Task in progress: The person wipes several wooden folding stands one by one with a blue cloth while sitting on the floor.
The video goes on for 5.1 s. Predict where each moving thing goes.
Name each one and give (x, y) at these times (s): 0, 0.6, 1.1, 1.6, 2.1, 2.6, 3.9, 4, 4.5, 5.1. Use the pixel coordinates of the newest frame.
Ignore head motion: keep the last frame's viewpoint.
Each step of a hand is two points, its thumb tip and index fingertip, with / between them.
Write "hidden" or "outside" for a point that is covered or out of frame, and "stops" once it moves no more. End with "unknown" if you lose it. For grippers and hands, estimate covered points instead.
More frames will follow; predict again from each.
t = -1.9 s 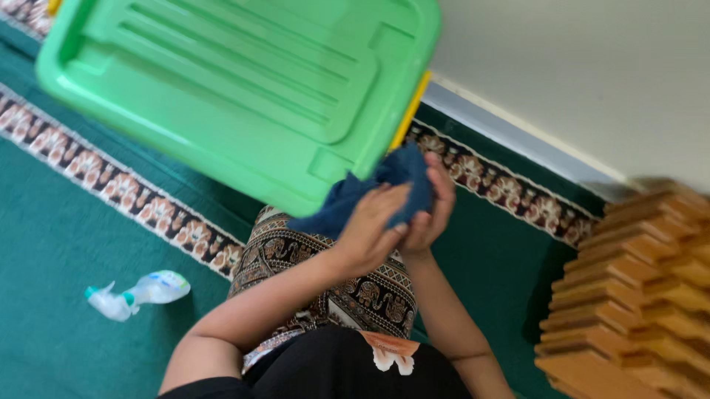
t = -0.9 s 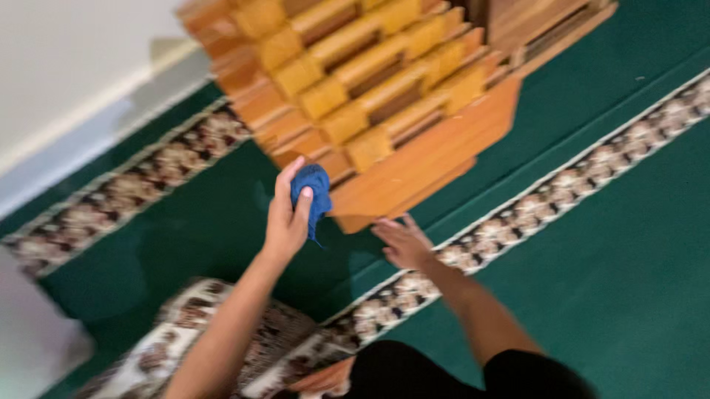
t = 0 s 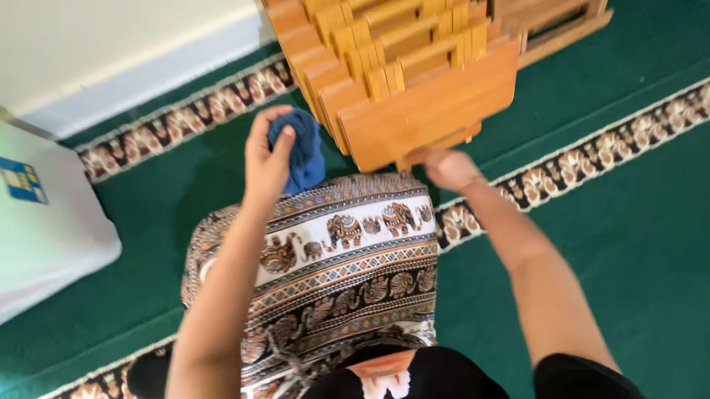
blue cloth: (300, 150) (310, 113) (297, 153) (279, 166) (293, 167) (309, 175) (294, 219) (263, 260) (410, 218) (425, 178)
orange wooden folding stand: (430, 105) (427, 134) (451, 135) (463, 152) (385, 168) (371, 179) (385, 161) (384, 163) (383, 159) (349, 177)
left hand: (292, 128)/(290, 111) (307, 93)/(304, 77) (290, 135)/(293, 117) (277, 143)/(284, 132) (299, 167)/(294, 136) (375, 158)/(363, 126) (322, 122)/(326, 154) (329, 123)/(326, 134) (335, 174)/(311, 142) (286, 210)/(261, 165)
right hand: (431, 167)/(420, 159) (427, 101)/(420, 84) (435, 120)/(432, 94) (456, 148)/(462, 129) (369, 160)/(371, 140) (367, 183)/(353, 109) (298, 264)/(302, 259) (281, 296)/(274, 287) (431, 212)/(422, 199) (455, 147)/(438, 144)

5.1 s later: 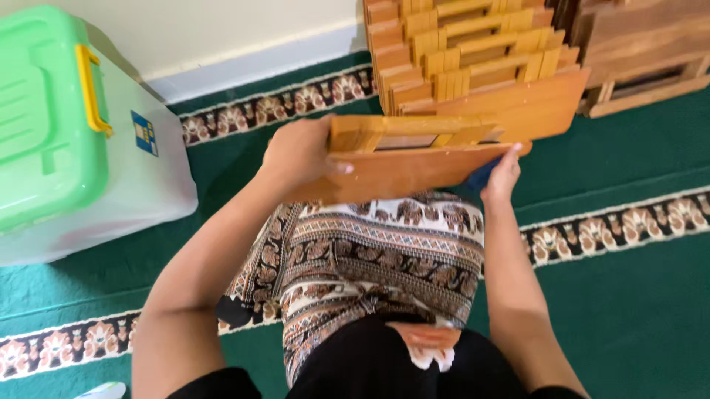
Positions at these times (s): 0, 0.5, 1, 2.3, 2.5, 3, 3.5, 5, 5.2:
blue cloth: (481, 175) (573, 179) (419, 190) (401, 203) (431, 168) (404, 220) (402, 218) (475, 165) (471, 175)
orange wooden folding stand: (405, 164) (448, 186) (443, 184) (437, 190) (439, 197) (449, 207) (440, 193) (429, 203) (428, 199)
left hand: (350, 174)/(333, 131) (377, 193)/(374, 159) (380, 167)/(354, 156) (375, 193)/(342, 161) (374, 192)/(344, 158) (371, 203)/(352, 169) (372, 190)/(346, 162) (368, 190)/(351, 174) (365, 190)/(344, 168)
right hand: (518, 145)/(500, 141) (589, 119)/(579, 148) (407, 214)/(412, 207) (395, 225)/(397, 211) (423, 191)/(431, 177) (401, 233)/(393, 225) (398, 219)/(402, 215) (453, 186)/(457, 178) (468, 179)/(478, 178)

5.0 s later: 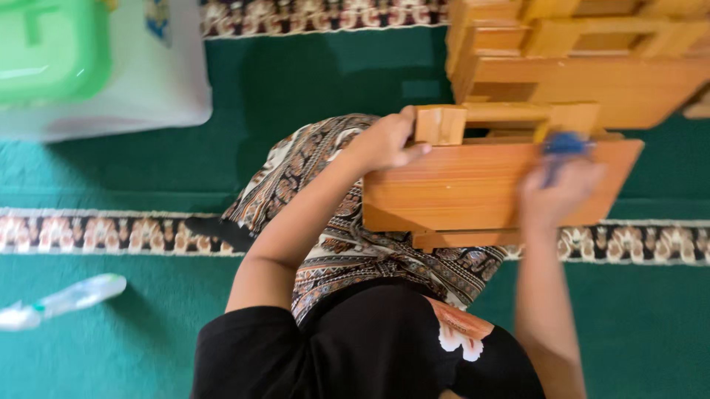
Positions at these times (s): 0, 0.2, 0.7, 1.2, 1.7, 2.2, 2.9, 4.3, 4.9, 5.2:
blue cloth: (564, 150) (549, 158) (599, 140) (579, 80) (604, 127) (510, 120) outside outside outside outside
orange wooden folding stand: (494, 180) (491, 175) (501, 172) (499, 177) (502, 129) (455, 112) outside outside outside outside
left hand: (429, 148)/(411, 124) (423, 148)/(404, 115) (428, 164)/(412, 111) (433, 167)/(416, 115) (429, 118)/(440, 63) (370, 63)/(394, 4) (280, 126)/(262, 58) outside outside (221, 17)/(230, 24)
right hand: (527, 166)/(535, 159) (545, 163)/(556, 164) (564, 147)/(567, 149) (552, 114)/(587, 77) (579, 161)/(602, 114) (481, 130)/(484, 96) outside outside outside outside

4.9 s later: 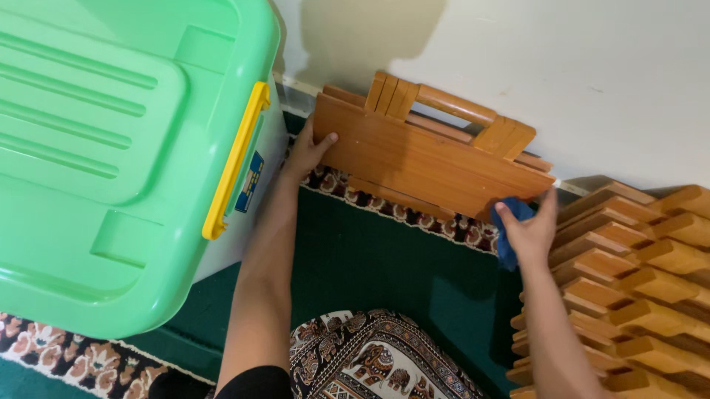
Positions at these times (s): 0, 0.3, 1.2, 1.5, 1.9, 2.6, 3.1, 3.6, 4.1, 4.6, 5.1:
blue cloth: (508, 231) (478, 184) (450, 173) (482, 268) (467, 361) (417, 308) (484, 167) (377, 147) (406, 142) (457, 174) (394, 154)
left hand: (334, 136)/(323, 110) (313, 156)/(315, 154) (343, 184)/(343, 172) (359, 240)/(357, 223) (452, 342)/(455, 305) (402, 253)/(413, 259) (333, 159)/(315, 141) (340, 171)/(322, 156) (366, 197)/(347, 168) (370, 202)/(356, 173) (371, 199)/(359, 171)
right hand: (502, 202)/(543, 187) (460, 199)/(479, 177) (443, 189)/(440, 159) (493, 254)/(507, 231) (493, 360)/(498, 334) (412, 292)/(421, 257) (447, 183)/(463, 153) (375, 170)/(361, 145) (385, 166)/(387, 140) (422, 172)/(433, 151) (394, 180)/(378, 154)

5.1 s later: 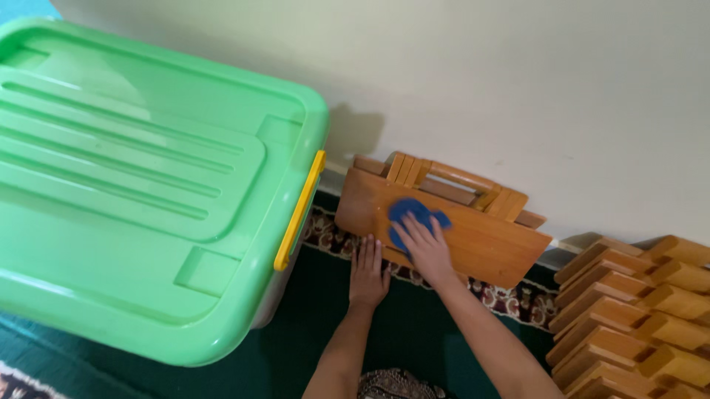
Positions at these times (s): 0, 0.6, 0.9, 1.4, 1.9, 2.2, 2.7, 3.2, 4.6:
blue cloth: (413, 222) (408, 210) (416, 221) (420, 206) (460, 244) (500, 302) outside outside outside
left hand: (388, 267)/(377, 239) (388, 267)/(374, 239) (387, 268)/(375, 240) (391, 270)/(376, 243) (390, 271)/(377, 243) (390, 280)/(378, 250) (441, 322)/(429, 293) (581, 383)/(588, 356) outside
right hand: (413, 247)/(398, 222) (400, 233)/(391, 206) (419, 243)/(403, 221) (395, 221)/(395, 198) (457, 269)/(444, 242) (504, 320)/(497, 289) outside outside outside

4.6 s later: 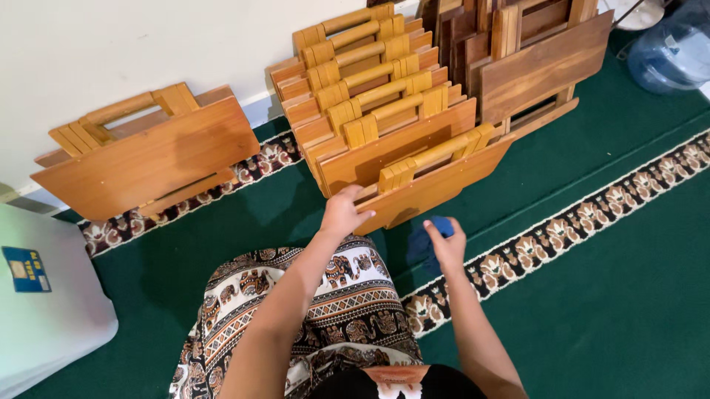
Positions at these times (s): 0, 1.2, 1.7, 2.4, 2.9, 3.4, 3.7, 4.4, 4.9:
blue cloth: (430, 241) (447, 256) (419, 305) (269, 329) (291, 278) (227, 275) (260, 264) (296, 292) (284, 304)
orange wooden folding stand: (430, 183) (389, 231) (300, 304) (292, 325) (320, 299) (313, 297) (328, 288) (310, 293) (329, 284)
left hand: (372, 215)/(358, 189) (321, 238)/(295, 234) (181, 288)/(182, 288) (257, 320)/(259, 300) (309, 306)/(304, 279) (240, 305)/(228, 285) (286, 283)/(272, 260) (310, 312)/(300, 294) (303, 330)/(293, 315)
right hand: (427, 223)/(433, 222) (467, 220)/(471, 208) (393, 266)/(402, 257) (303, 304)/(296, 280) (347, 272)/(346, 254) (365, 259)/(368, 244) (396, 241)/(397, 220) (364, 246)/(368, 227) (291, 258)/(288, 230)

